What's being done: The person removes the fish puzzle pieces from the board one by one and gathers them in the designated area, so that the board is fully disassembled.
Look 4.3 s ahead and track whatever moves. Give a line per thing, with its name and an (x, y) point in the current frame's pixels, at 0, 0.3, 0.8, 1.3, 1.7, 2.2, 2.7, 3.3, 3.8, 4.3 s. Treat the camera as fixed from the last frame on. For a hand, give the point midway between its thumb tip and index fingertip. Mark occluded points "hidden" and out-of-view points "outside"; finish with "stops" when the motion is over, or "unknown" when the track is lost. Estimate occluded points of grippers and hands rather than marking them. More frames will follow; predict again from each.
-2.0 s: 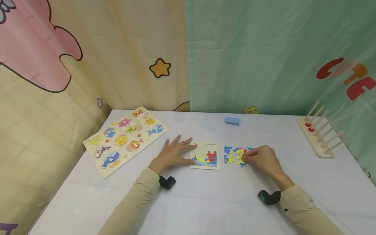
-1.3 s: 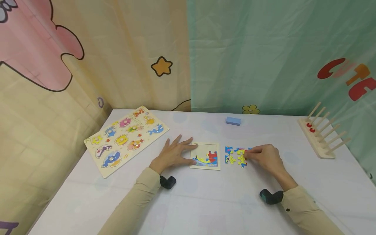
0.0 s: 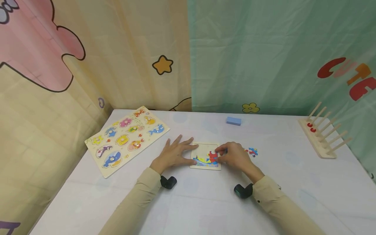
red fish tail puzzle piece: (213, 156) (213, 156) (213, 156) (213, 157) (213, 156) (214, 155) (223, 157) (242, 159) (253, 162) (254, 162)
right hand: (215, 157) (216, 157) (216, 156) (216, 158) (215, 154) (217, 152) (226, 154) (245, 157) (256, 161) (257, 161)

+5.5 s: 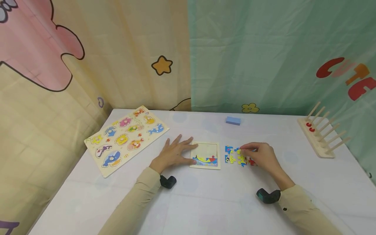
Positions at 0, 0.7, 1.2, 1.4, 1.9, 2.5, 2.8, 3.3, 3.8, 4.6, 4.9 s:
blue corner puzzle piece with yellow edge: (196, 161) (196, 161) (196, 161) (196, 161) (196, 160) (196, 161) (196, 160) (202, 159) (217, 159) (229, 166) (230, 168)
right hand: (242, 151) (203, 158) (201, 160) (201, 160) (200, 160) (195, 160) (196, 159) (202, 156) (219, 157) (232, 164) (231, 168)

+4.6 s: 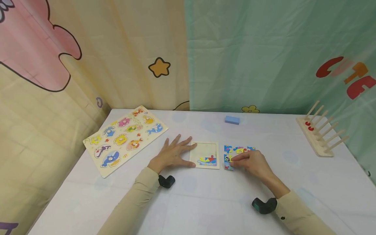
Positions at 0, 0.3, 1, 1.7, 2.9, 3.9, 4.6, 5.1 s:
right hand: (231, 163) (230, 168) (230, 170) (230, 169) (206, 164) stops

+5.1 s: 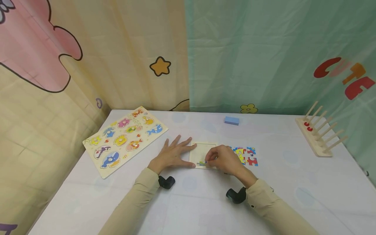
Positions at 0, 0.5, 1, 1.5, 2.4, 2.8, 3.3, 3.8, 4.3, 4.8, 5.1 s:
yellow and blue fish belly puzzle piece: (203, 163) (205, 161) (219, 164) (239, 169) (240, 170) (240, 170) (240, 171) hidden hidden hidden hidden
right hand: (205, 164) (207, 160) (224, 162) (243, 168) (244, 171) (244, 171) (244, 169) (220, 159) (211, 157) stops

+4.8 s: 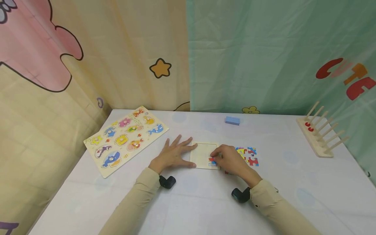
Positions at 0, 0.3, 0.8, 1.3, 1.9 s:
red and blue corner puzzle piece: (213, 161) (213, 161) (213, 161) (218, 161) (247, 168)
right hand: (211, 159) (212, 159) (215, 161) (219, 161) (247, 167)

